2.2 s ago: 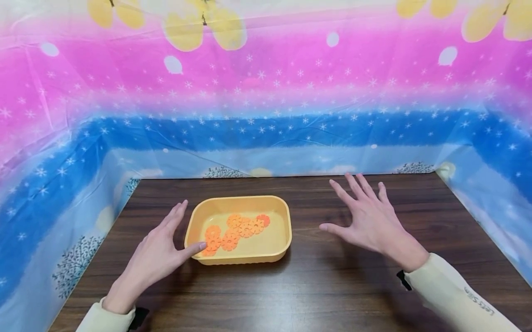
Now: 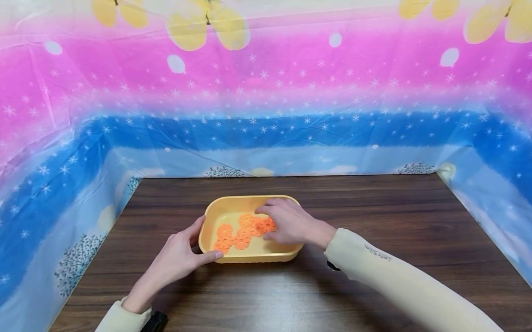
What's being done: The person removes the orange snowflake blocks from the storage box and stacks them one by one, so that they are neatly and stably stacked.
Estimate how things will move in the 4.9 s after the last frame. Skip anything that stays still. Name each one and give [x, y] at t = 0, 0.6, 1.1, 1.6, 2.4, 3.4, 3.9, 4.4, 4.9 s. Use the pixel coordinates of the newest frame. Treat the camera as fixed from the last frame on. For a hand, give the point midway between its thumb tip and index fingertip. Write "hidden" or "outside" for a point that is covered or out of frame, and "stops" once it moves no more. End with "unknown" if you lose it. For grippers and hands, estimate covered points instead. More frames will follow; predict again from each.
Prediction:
orange snowflake block: [263, 225] [263, 225] [263, 223] [262, 224] [260, 228] [257, 231] stops
right hand: [255, 222] [253, 226] [254, 226] [254, 228] [252, 230] stops

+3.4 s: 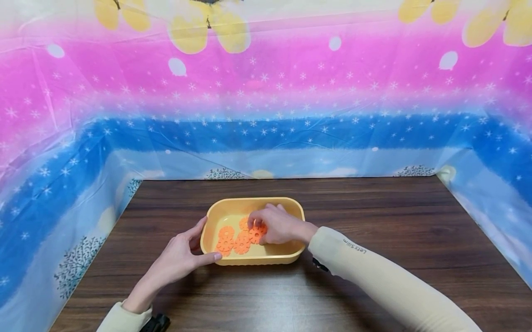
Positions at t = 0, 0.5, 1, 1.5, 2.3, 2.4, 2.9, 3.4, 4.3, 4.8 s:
orange snowflake block: [257, 233] [256, 235] [255, 236] [256, 237] [258, 231] [259, 230] [273, 223] [297, 214] [339, 218] [343, 221]
right hand: [251, 234] [250, 236] [249, 235] [250, 236] [251, 231] [252, 230] [264, 224] [289, 213] [329, 216] [332, 220]

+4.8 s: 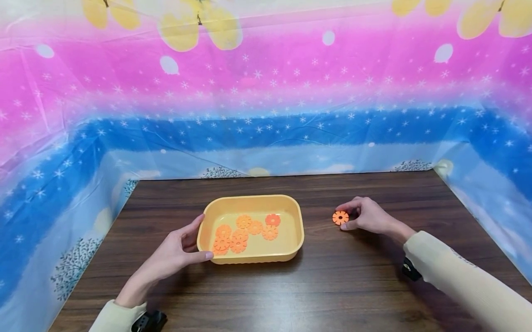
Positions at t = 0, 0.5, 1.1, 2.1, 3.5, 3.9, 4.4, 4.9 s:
right hand: [330, 216] [330, 217] [331, 217] [324, 213] [272, 216] [266, 222] [263, 228] [264, 229]

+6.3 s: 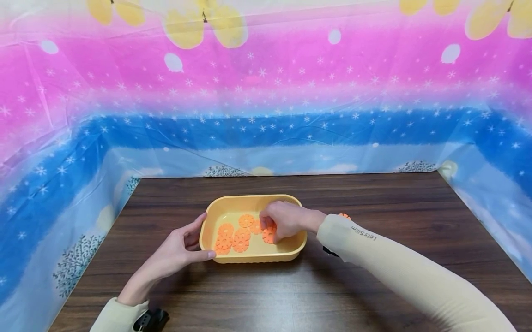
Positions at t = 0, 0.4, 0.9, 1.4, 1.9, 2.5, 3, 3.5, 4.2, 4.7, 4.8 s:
orange snowflake block: [269, 234] [263, 234] [263, 234] [263, 233] [267, 230] [276, 224] [288, 220] [308, 215] [338, 212] [343, 216] [344, 217]
right hand: [265, 233] [259, 232] [258, 233] [258, 231] [261, 229] [270, 223] [282, 219] [299, 214] [329, 211] [335, 215] [335, 215]

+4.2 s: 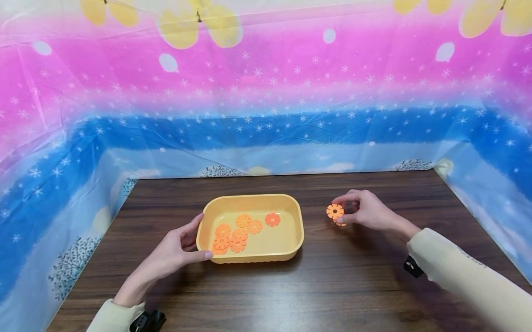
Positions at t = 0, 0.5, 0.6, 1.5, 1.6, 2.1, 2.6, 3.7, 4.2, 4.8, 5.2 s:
right hand: [326, 210] [332, 213] [332, 214] [332, 218] [332, 218] [332, 218] [332, 217] [331, 217] [331, 218] [322, 213] [304, 213]

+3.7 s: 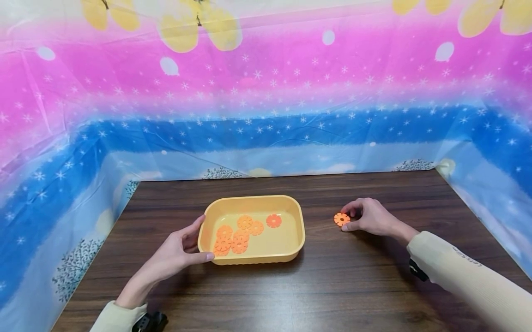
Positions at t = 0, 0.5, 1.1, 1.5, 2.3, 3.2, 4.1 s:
right hand: [332, 218] [333, 218] [323, 214] [305, 214] [264, 222] [239, 241] [242, 240]

